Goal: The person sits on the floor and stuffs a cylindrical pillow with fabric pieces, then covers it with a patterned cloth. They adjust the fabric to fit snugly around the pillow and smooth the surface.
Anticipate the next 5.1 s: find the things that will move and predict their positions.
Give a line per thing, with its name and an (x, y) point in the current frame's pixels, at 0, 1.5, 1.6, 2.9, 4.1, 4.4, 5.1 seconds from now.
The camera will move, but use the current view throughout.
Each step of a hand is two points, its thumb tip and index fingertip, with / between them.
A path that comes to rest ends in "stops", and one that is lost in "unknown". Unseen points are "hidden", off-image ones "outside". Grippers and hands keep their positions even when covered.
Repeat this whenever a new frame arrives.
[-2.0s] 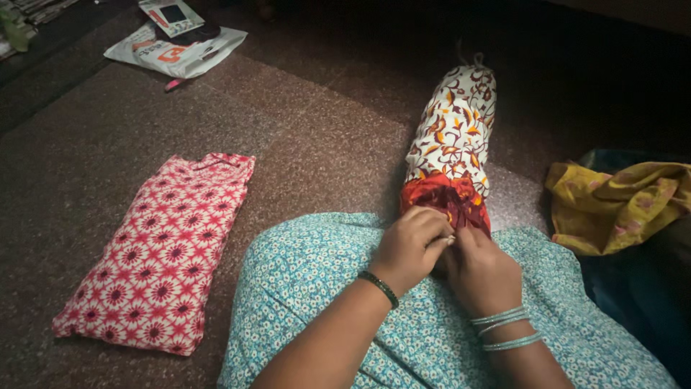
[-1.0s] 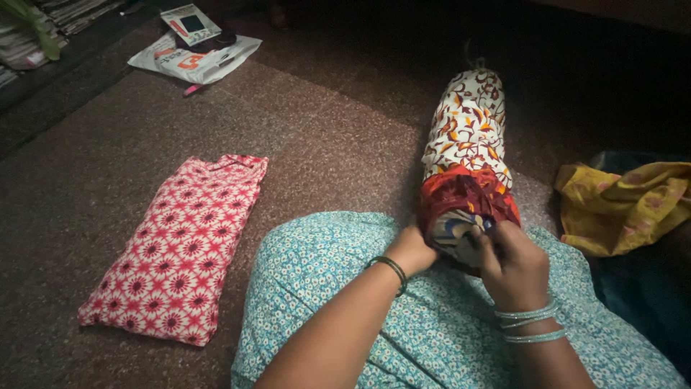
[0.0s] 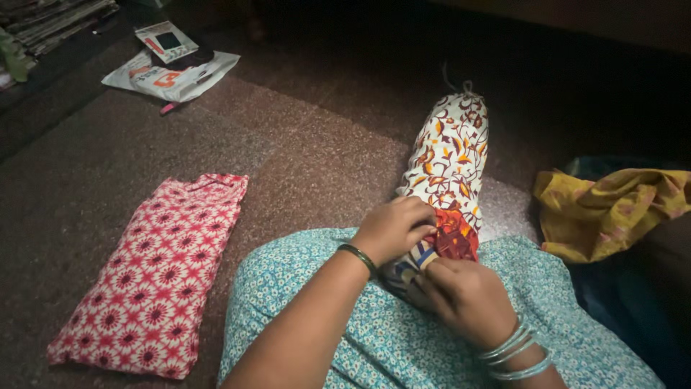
white floral bolster cover with red trim: (447, 171) (451, 156) (448, 157) (440, 157) (437, 182) (438, 179) (432, 169)
grey bolster pillow with blue pattern: (413, 264) (422, 262) (428, 262) (447, 252) (469, 292) (477, 297) (451, 282)
left hand: (435, 231)/(433, 221) (432, 239)/(423, 212) (435, 259)/(425, 230) (441, 262)/(429, 257) (484, 330)/(465, 318) (476, 313)/(463, 278) (441, 230)/(438, 228)
right hand: (421, 285)/(432, 283) (446, 265)/(452, 234) (449, 261)/(453, 232) (468, 238)/(482, 214) (445, 260)/(445, 239) (447, 275)/(437, 249) (490, 256)/(499, 230)

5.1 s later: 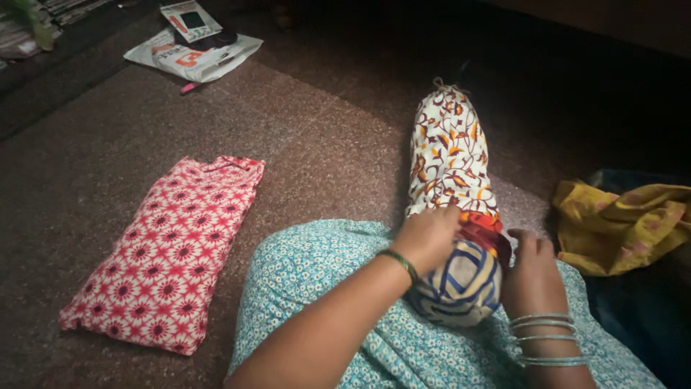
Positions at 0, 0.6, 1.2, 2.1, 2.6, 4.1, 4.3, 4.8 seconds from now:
white floral bolster cover with red trim: (449, 164) (461, 153) (462, 150) (460, 149) (457, 150) (461, 161) stops
grey bolster pillow with blue pattern: (460, 279) (450, 266) (453, 255) (453, 252) (452, 258) (444, 262) (445, 258) (448, 257)
left hand: (454, 226)/(450, 224) (444, 243)/(432, 221) (443, 217)/(437, 215) (437, 240)/(431, 214) (426, 237)/(429, 217) (410, 221)/(414, 216) (414, 215)/(419, 203) (461, 226)/(458, 212)
right hand: (501, 255)/(513, 230) (445, 268)/(463, 238) (438, 278)/(461, 225) (434, 270)/(461, 228) (437, 248)/(478, 242) (446, 284)/(453, 277) (443, 273)/(451, 278) (440, 275)/(446, 272)

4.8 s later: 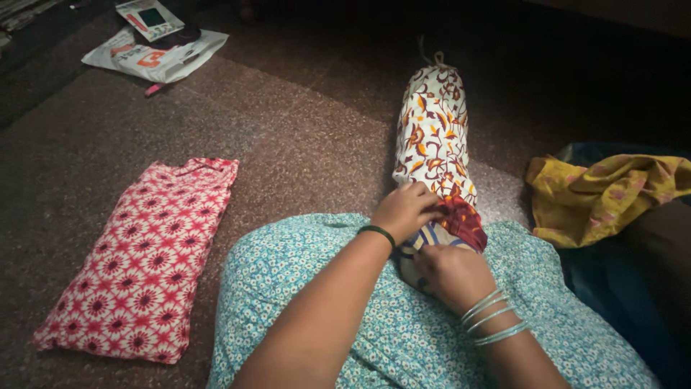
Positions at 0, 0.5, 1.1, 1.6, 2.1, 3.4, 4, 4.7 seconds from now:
white floral bolster cover with red trim: (434, 149) (418, 147) (409, 140) (367, 123) (340, 123) (318, 146) (313, 149) (332, 164)
grey bolster pillow with blue pattern: (428, 249) (432, 256) (440, 250) (406, 230) (380, 230) (392, 229) (388, 227) (428, 250)
left hand: (439, 217)/(436, 203) (439, 219)/(440, 182) (453, 202)/(461, 199) (386, 168)/(380, 163) (400, 191)/(391, 175) (396, 203)/(384, 182) (372, 180)/(374, 178) (410, 207)/(405, 198)
right hand: (422, 267)/(427, 263) (396, 277)/(399, 274) (400, 281)/(400, 272) (417, 243)/(454, 208) (375, 264)/(405, 210) (385, 283)/(373, 268) (385, 280)/(364, 261) (430, 248)/(454, 217)

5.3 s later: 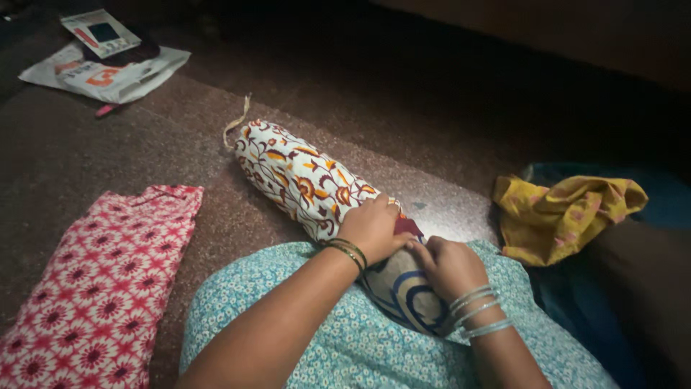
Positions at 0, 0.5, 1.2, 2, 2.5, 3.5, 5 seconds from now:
white floral bolster cover with red trim: (308, 182) (298, 176) (302, 191) (304, 174) (299, 165) (286, 173) (289, 137)
grey bolster pillow with blue pattern: (408, 285) (398, 271) (379, 270) (401, 259) (401, 256) (386, 243) (330, 250)
left hand: (409, 239)/(393, 218) (372, 196)/(374, 190) (278, 162)/(268, 169) (250, 140)/(251, 145) (367, 181)/(358, 176) (321, 173)/(327, 168) (303, 149)/(292, 152)
right hand: (409, 246)/(427, 259) (408, 250)/(422, 263) (367, 300)/(389, 303) (384, 300)/(400, 300) (367, 277)/(372, 281) (388, 202)/(415, 199) (332, 262)/(319, 231)

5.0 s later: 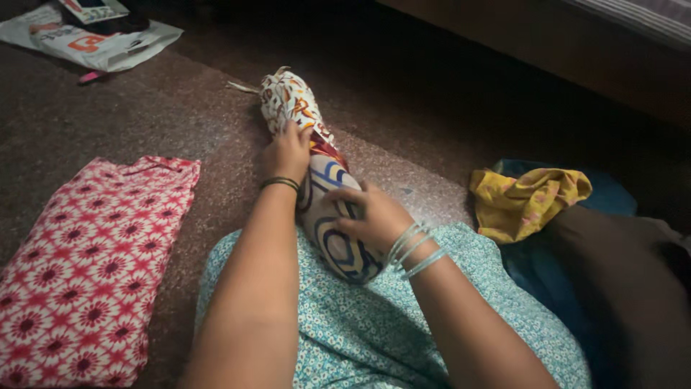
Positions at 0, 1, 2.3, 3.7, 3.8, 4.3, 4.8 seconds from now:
white floral bolster cover with red trim: (296, 117) (292, 121) (277, 134) (276, 139) (273, 136) (260, 130) (243, 133)
grey bolster pillow with blue pattern: (337, 216) (353, 203) (356, 233) (356, 233) (354, 227) (352, 222) (343, 221)
left hand: (309, 130)/(296, 132) (317, 158)/(313, 151) (336, 179)/(317, 155) (340, 159)/(339, 160) (328, 149)/(326, 151) (325, 171)/(311, 150) (287, 152)/(280, 146)
right hand: (339, 227)/(327, 199) (338, 235)/(319, 218) (382, 222)/(385, 207) (352, 251)/(349, 202) (353, 253)/(342, 203) (337, 269)/(318, 239) (328, 276)/(312, 249)

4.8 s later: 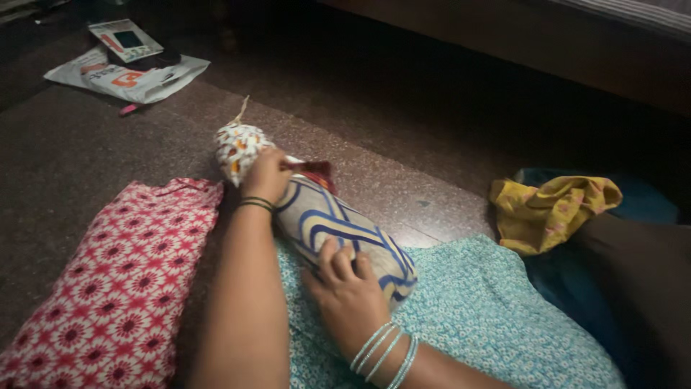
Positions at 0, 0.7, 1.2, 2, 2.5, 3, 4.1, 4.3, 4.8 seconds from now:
white floral bolster cover with red trim: (250, 153) (296, 163) (314, 191) (324, 179) (326, 170) (336, 181) (318, 220) (315, 215) (301, 200)
grey bolster pillow with blue pattern: (340, 238) (411, 199) (422, 266) (422, 271) (417, 268) (410, 273) (468, 261) (468, 262) (465, 254)
left hand: (293, 169)/(286, 164) (325, 168)/(331, 164) (372, 232)/(363, 236) (394, 217)/(387, 194) (386, 203)/(389, 194) (316, 166)/(308, 157) (249, 162)/(247, 162) (241, 159)/(239, 160) (209, 142)/(217, 138)
right hand: (325, 294)/(309, 266) (418, 222)/(433, 200) (414, 218)/(423, 225) (406, 215)/(418, 218) (399, 223)/(413, 231) (389, 248)/(406, 252) (398, 244)/(408, 228) (389, 232)/(407, 221) (410, 217)/(421, 223)

